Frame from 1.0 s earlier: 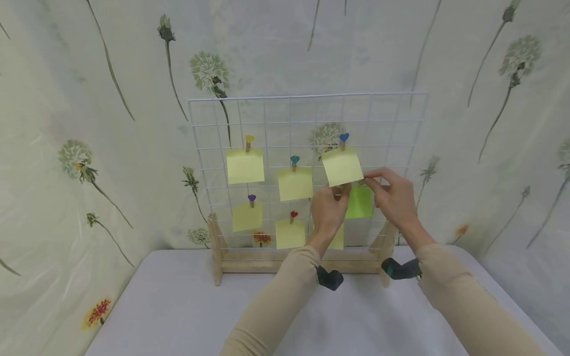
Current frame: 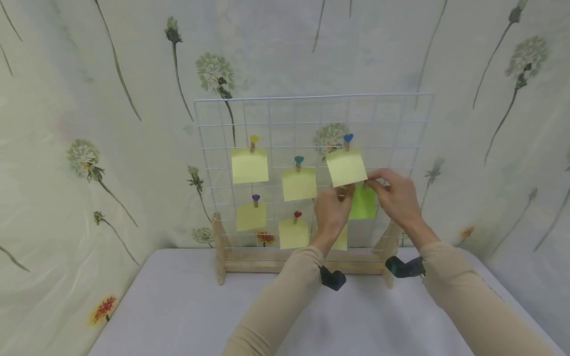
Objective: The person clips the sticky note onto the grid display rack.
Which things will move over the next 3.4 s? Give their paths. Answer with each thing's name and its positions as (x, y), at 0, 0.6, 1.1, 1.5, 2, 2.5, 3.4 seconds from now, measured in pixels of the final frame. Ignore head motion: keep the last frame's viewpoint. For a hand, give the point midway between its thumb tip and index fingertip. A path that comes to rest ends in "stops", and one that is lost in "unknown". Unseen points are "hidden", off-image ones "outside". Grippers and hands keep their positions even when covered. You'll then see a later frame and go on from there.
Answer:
left hand: (360, 186) (360, 187) (361, 188) (362, 188) (362, 190) (362, 191) (343, 222)
right hand: (374, 180) (374, 180) (373, 181) (373, 182) (372, 182) (378, 181) (379, 260)

